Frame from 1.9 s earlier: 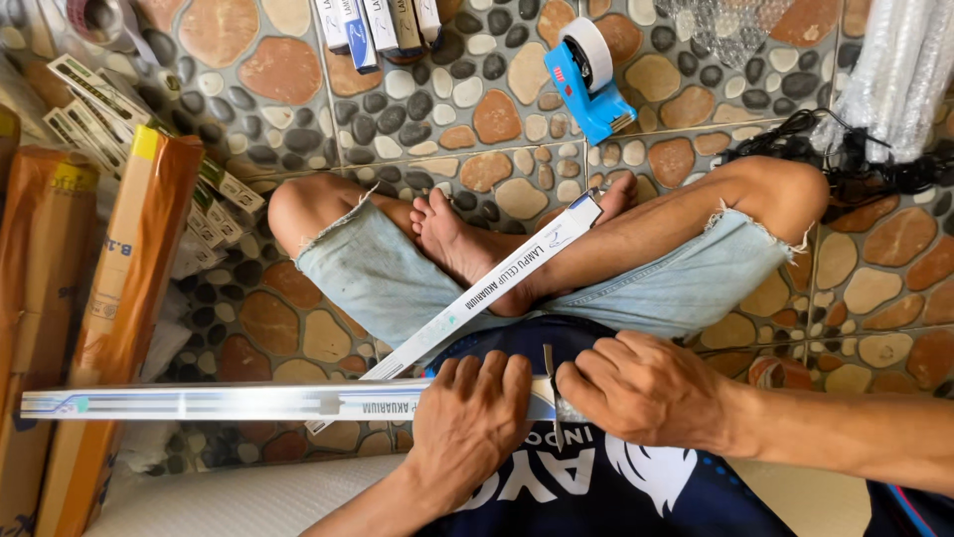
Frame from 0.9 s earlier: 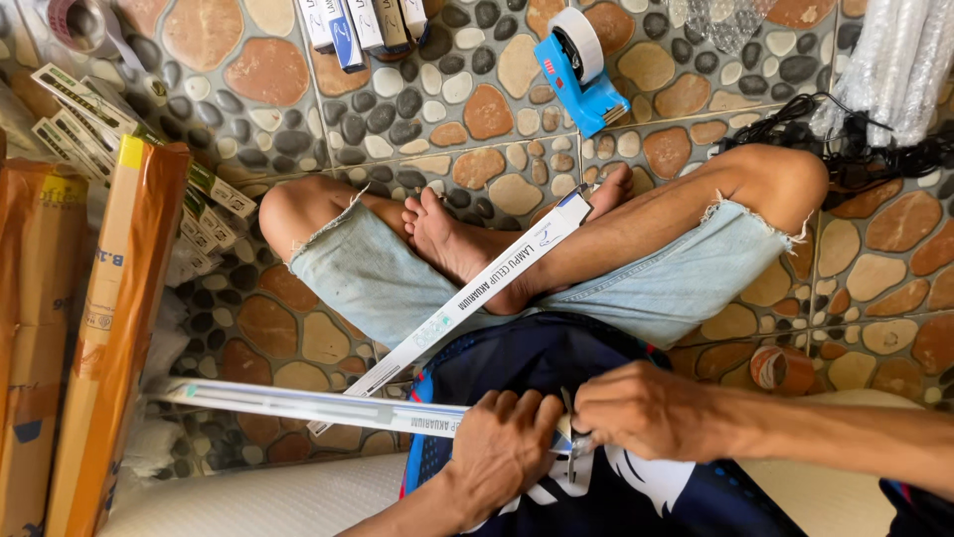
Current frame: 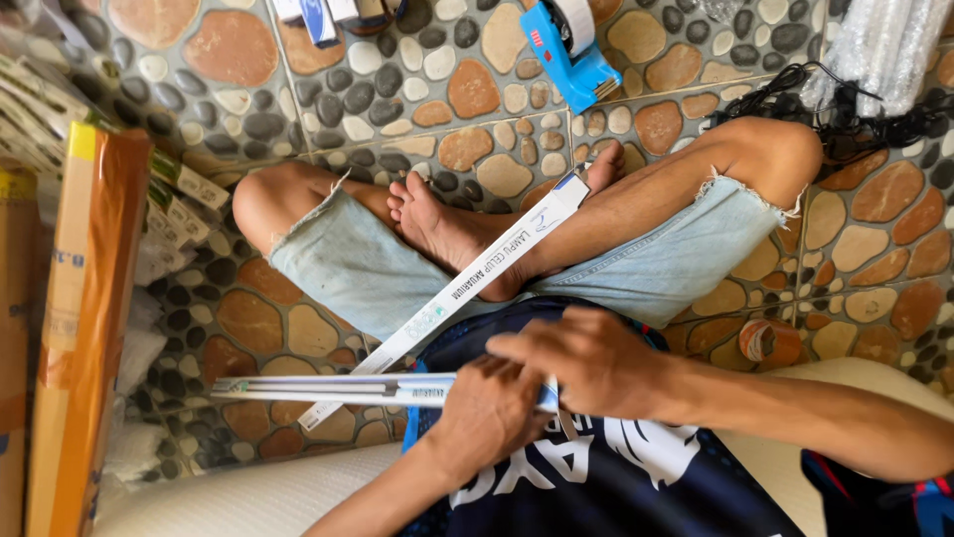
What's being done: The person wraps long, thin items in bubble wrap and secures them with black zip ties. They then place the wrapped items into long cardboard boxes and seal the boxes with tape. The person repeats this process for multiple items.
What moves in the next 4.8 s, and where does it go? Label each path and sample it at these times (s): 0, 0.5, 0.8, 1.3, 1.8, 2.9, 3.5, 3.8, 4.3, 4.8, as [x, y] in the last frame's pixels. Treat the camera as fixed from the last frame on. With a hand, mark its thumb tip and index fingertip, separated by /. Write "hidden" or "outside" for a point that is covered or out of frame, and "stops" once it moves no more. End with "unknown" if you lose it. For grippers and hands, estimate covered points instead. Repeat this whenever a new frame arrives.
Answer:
long white and blue lamp box: [388, 389] [370, 382] [381, 390] [375, 394] [371, 386] [345, 370] [339, 375] [337, 385] [333, 367] [356, 346]
bubble-wrapped tube lamp with black cord: [581, 384] [582, 359] [557, 373] hidden hidden hidden hidden hidden hidden hidden
left hand: [542, 416]/[526, 401] [511, 376]/[503, 357] [530, 394]/[518, 370] [550, 416]/[541, 373] [545, 418]/[525, 413] [550, 410]/[520, 364] [525, 374]/[489, 370] [530, 400]/[497, 379] [571, 394]/[515, 366] [573, 409]/[515, 372]
right hand: [531, 385]/[499, 353] [607, 392]/[598, 349] [576, 407]/[571, 397] [566, 401]/[537, 380] [530, 375]/[522, 386] [545, 374]/[510, 312] [541, 426]/[531, 369] [533, 398]/[520, 373] [534, 380]/[544, 360] [531, 374]/[537, 362]

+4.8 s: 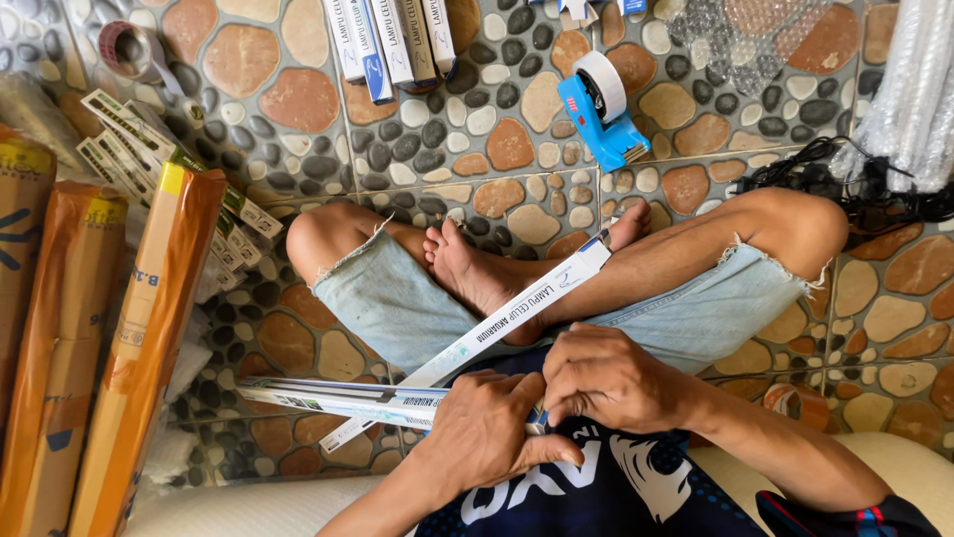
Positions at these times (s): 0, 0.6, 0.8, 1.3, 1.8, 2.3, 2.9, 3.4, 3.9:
long white and blue lamp box: [400, 404] [437, 371] [466, 374] [430, 4] outside outside stops
long white and blue lamp box: [438, 33] [438, 33] [438, 33] [438, 33] [438, 33] outside [451, 81] [436, 151] [434, 144]
left hand: [582, 463]/[529, 420] [607, 449]/[565, 416] [668, 441]/[629, 442] [682, 245]/[637, 275] [346, 110]/[346, 100] [402, 123]/[410, 64] [571, 163]/[565, 176] [551, 190]/[551, 198] [541, 232]/[539, 232]
right hand: [544, 427]/[550, 415] [581, 413]/[536, 369] [635, 287]/[600, 259] [671, 203]/[673, 196] [419, 46]/[457, 18] [490, 82]/[485, 59] [678, 246]/[657, 214] [616, 246]/[631, 216] [591, 283]/[591, 253]

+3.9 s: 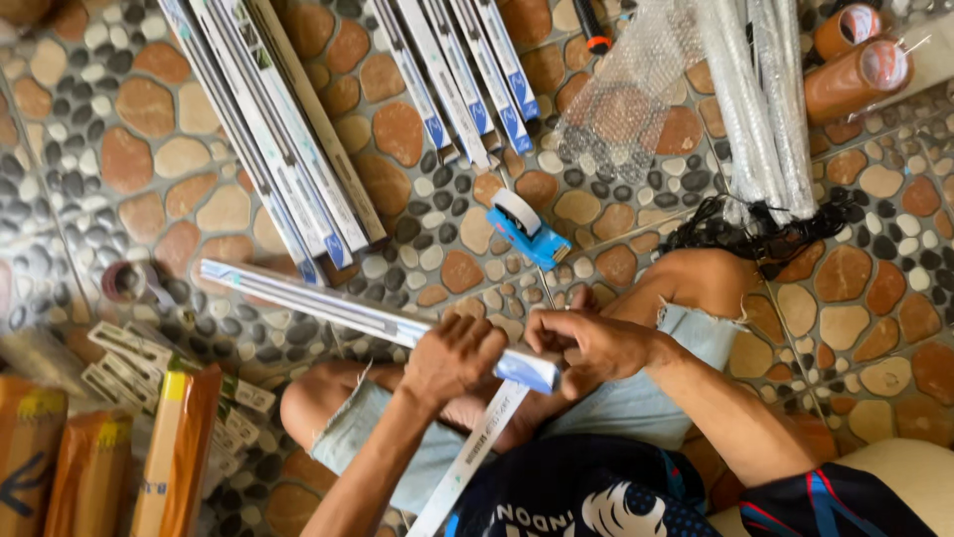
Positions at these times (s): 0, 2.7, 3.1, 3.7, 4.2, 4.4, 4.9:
long white and blue lamp box: [380, 324] [364, 208] stops
long white and blue lamp box: [408, 72] [439, 369] outside outside outside outside outside
bubble-wrapped tube lamp with black cord: hidden [599, 162] [602, 310] [624, 339] [653, 379] [624, 443] [561, 407]
left hand: [495, 352]/[494, 352] [471, 390]/[440, 355] [389, 376]/[346, 380] [444, 430]/[429, 424] [519, 473]/[525, 435] [572, 496]/[552, 460] [497, 506]/[464, 487]
right hand: [545, 388]/[541, 358] [858, 316]/[848, 313] [788, 344]/[769, 319] unknown

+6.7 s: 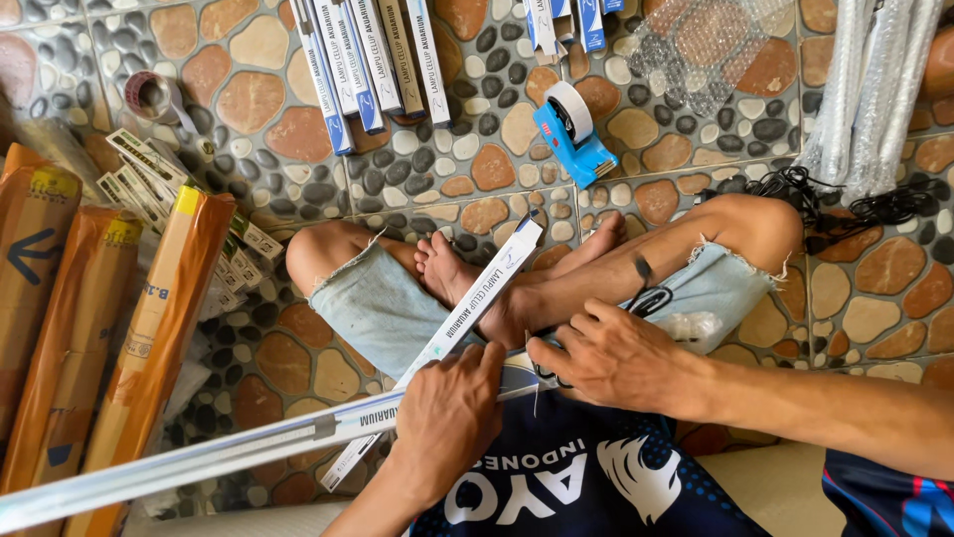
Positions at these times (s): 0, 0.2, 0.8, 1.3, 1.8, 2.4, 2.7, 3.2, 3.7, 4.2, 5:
long white and blue lamp box: [253, 447] [258, 455] [280, 466] [306, 453] [276, 441] [301, 420] [315, 427] [335, 473] [401, 435] [409, 436] [399, 441]
bubble-wrapped tube lamp with black cord: [656, 328] [660, 321] [636, 321] [629, 331] [657, 347] [571, 403] [573, 403] [581, 453] [590, 406] [585, 466] [571, 491]
left hand: [479, 396]/[487, 382] [484, 387]/[494, 375] [493, 384]/[499, 375] [497, 403]/[497, 381] [503, 390]/[506, 378] [512, 408]/[510, 406] [525, 407]/[528, 404] [542, 489]/[533, 454] [588, 447]/[562, 429] [559, 485]/[542, 459] [546, 507]/[545, 464]
right hand: [558, 347]/[556, 354] [570, 341]/[564, 357] [545, 343]/[545, 362] [568, 351]/[559, 348] [555, 351]/[561, 369] [598, 382]/[597, 397] [582, 422]/[577, 394] [582, 493]/[599, 437] [603, 416]/[600, 411] [602, 475]/[599, 470] [575, 483]/[559, 469]

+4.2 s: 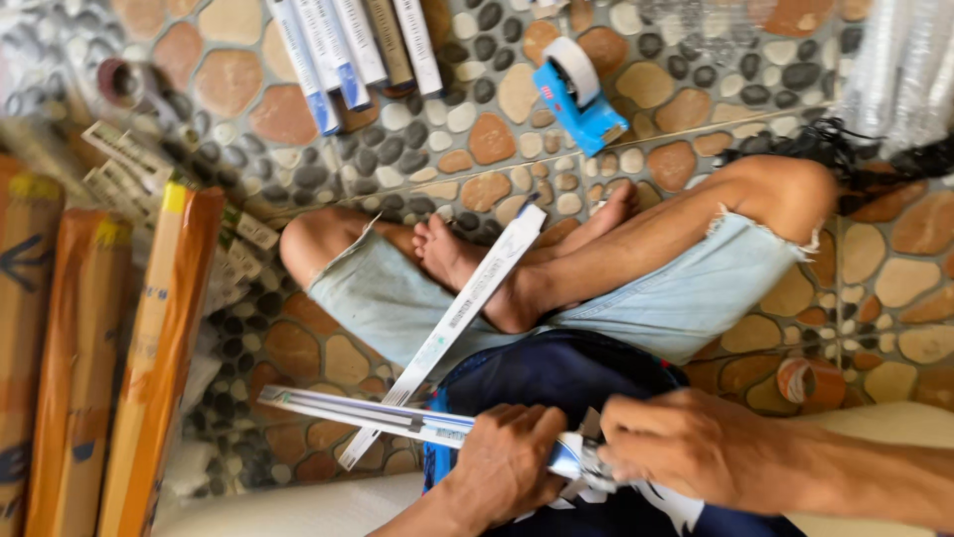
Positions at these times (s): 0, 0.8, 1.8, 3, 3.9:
long white and blue lamp box: [417, 425] [409, 426] [386, 391] [421, 427] [395, 374]
bubble-wrapped tube lamp with black cord: [596, 465] [582, 487] hidden hidden hidden
left hand: [571, 473]/[553, 448] [558, 491]/[557, 448] [509, 409]/[501, 390] [561, 491]/[559, 463] [577, 399]/[548, 336]
right hand: [615, 475]/[611, 470] [586, 477]/[570, 465] [602, 410]/[553, 373] [595, 495]/[593, 496] [578, 359]/[591, 336]

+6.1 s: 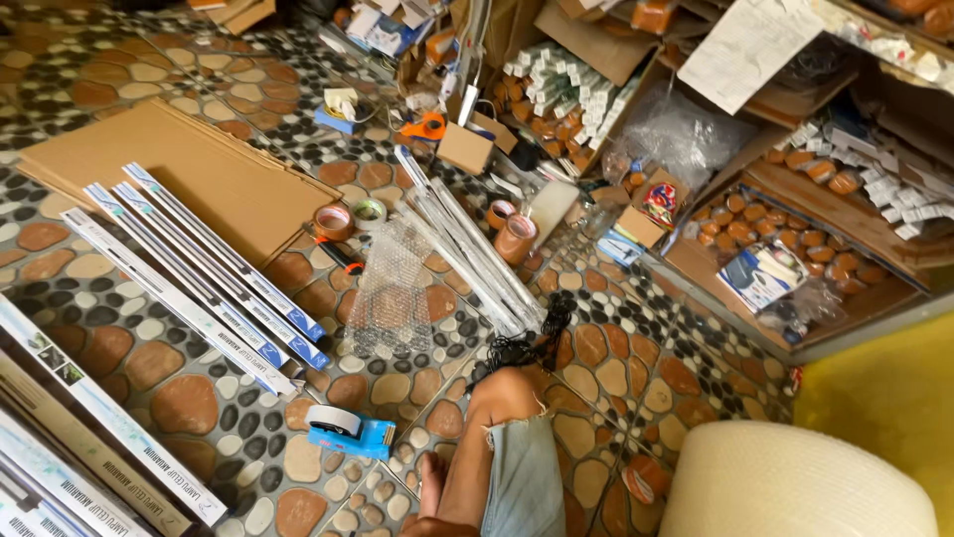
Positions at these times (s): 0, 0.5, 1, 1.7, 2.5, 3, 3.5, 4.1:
long white and blue lamp box: hidden [396, 447] [241, 426] outside [3, 426] stops
long white and blue lamp box: [176, 301] [176, 301] [176, 301] [176, 301] [201, 230] [219, 214] [282, 307] [412, 503]
bubble-wrapped tube lamp with black cord: [459, 268] [459, 268] [459, 268] [435, 246] [523, 238] [499, 248] [466, 262] [337, 458]
right hand: [403, 532]/[408, 527] [404, 474]/[394, 451] [359, 490]/[363, 459] [462, 301]/[468, 290] [559, 316]/[575, 307] unknown

